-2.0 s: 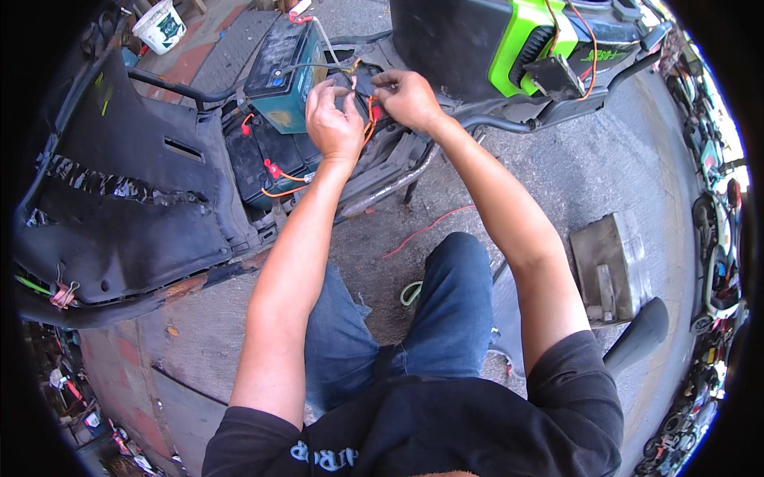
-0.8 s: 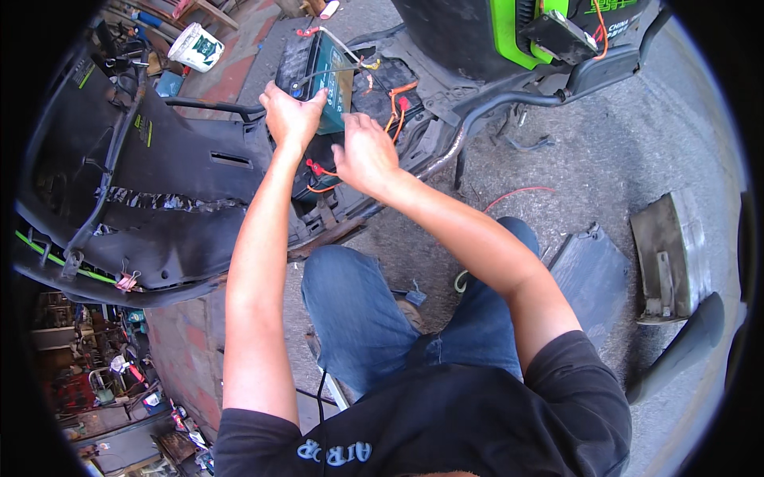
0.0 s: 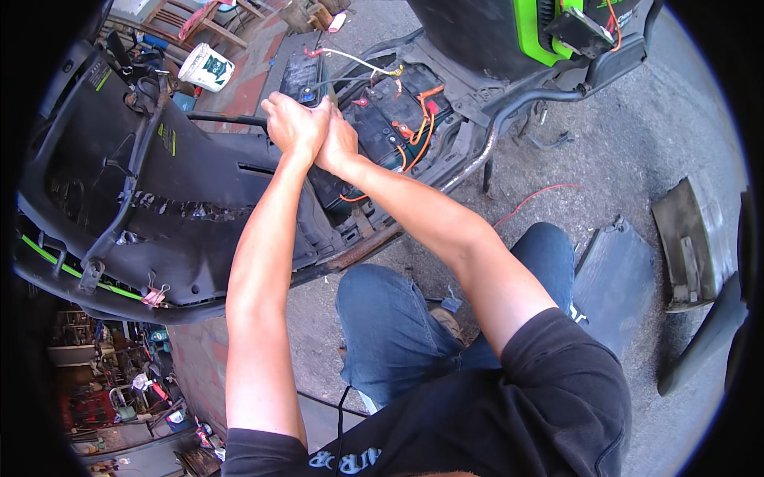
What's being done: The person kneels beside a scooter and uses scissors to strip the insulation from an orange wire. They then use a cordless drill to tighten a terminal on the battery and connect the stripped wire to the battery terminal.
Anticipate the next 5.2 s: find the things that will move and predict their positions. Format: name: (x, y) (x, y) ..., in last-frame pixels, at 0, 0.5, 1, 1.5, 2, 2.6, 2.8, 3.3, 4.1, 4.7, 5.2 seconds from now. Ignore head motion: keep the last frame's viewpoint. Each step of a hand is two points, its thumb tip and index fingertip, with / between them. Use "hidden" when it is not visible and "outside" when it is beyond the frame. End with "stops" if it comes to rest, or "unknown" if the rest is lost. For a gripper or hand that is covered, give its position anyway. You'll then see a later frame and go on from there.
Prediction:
teal battery: (300, 81) (309, 98) (320, 92) (324, 104) (342, 102) (337, 105) (337, 107) (334, 103) (340, 105) (346, 112) (346, 112)
white wire with yellow tape: (358, 60) (358, 60) (345, 58) (366, 62) (395, 62) (389, 71) (386, 73) (389, 74) (401, 75) (403, 76) (405, 82)
left hand: (325, 99)/(281, 99) (330, 110)/(287, 111) (350, 98)/(307, 105) (383, 96)/(334, 73) (395, 103)/(389, 77) (393, 121)/(382, 82) (392, 120)/(382, 81) (389, 119)/(386, 83) (398, 112)/(390, 79) (392, 75)/(395, 70) (399, 83)/(398, 80)
right hand: (309, 129)/(330, 104) (344, 81)/(336, 82) (346, 70)/(357, 80) (376, 64)/(380, 58) (407, 71)/(409, 64) (393, 87)/(401, 89) (389, 85)/(394, 88) (395, 80)/(399, 84) (414, 82)/(409, 81) (413, 87)/(409, 83) (412, 90)/(407, 85)

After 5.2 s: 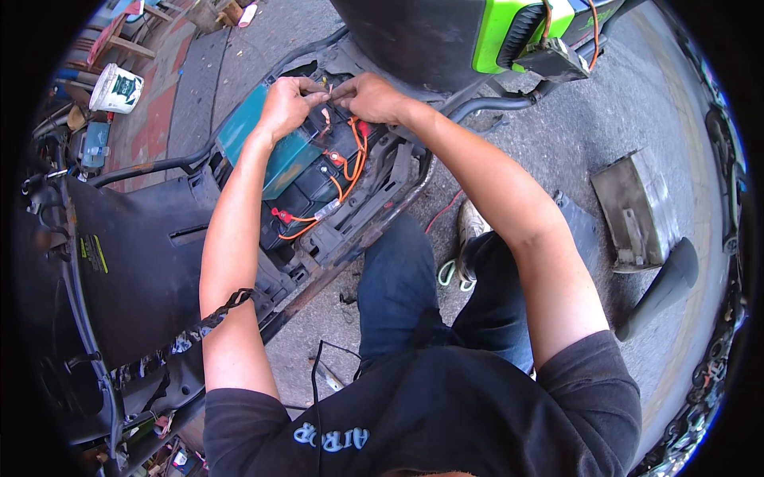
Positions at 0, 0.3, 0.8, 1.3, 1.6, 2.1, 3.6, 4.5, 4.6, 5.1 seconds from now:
thin black wire: hidden (342, 120) (342, 113) (345, 115) (347, 118) (345, 111) (339, 103) (339, 85) (339, 83) (329, 85)
right hand: (338, 104)/(331, 98) (347, 128)/(341, 116) (344, 106)/(350, 97) (358, 98)/(360, 88) (366, 94)/(366, 85) (351, 110)/(352, 100) (355, 96)/(348, 92) (356, 99)/(348, 95) (356, 101)/(348, 96) (348, 89)/(337, 80)

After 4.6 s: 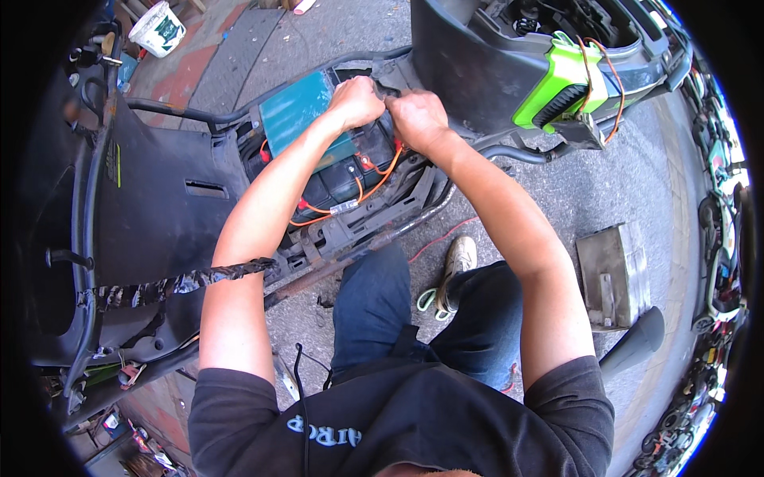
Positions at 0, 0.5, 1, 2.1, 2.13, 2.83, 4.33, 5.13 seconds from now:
thin black wire: (388, 95) (380, 95) (380, 98) (384, 100) (385, 100) (383, 114) (407, 155) (398, 169)
left hand: (374, 103)/(372, 100) (371, 105)/(374, 102) (373, 109)/(374, 109) (378, 116)/(377, 113) (377, 116)/(377, 114) (374, 109)/(372, 98) (401, 144)/(391, 153) (397, 170)/(395, 176)
right hand: (398, 117)/(392, 110) (397, 103)/(389, 92) (397, 110)/(388, 104) (398, 118)/(398, 112) (399, 118)/(400, 113) (383, 113)/(383, 120) (399, 156)/(398, 159) (390, 164)/(397, 170)

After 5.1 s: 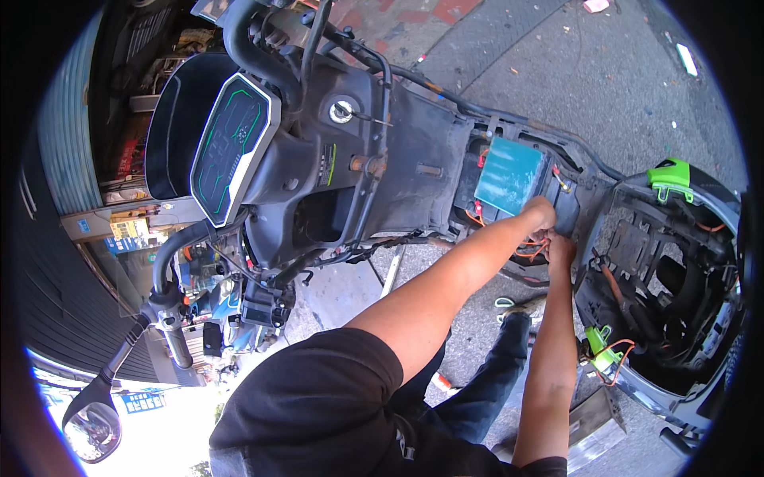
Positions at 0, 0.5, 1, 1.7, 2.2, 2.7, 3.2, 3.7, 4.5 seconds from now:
left hand: (551, 234)/(547, 235) (548, 235)/(546, 233) (551, 230)/(546, 229) (543, 236)/(543, 231) (544, 227)/(543, 234) (546, 230)/(542, 230) (549, 246)/(545, 241) (492, 336)/(500, 350) (340, 360)/(351, 353)
right hand: (549, 228)/(547, 237) (555, 230)/(558, 238) (550, 235)/(554, 233) (553, 231)/(551, 237) (548, 231)/(542, 237) (547, 232)/(547, 239) (544, 248)/(534, 247) (513, 347)/(514, 347) (490, 427)/(488, 426)

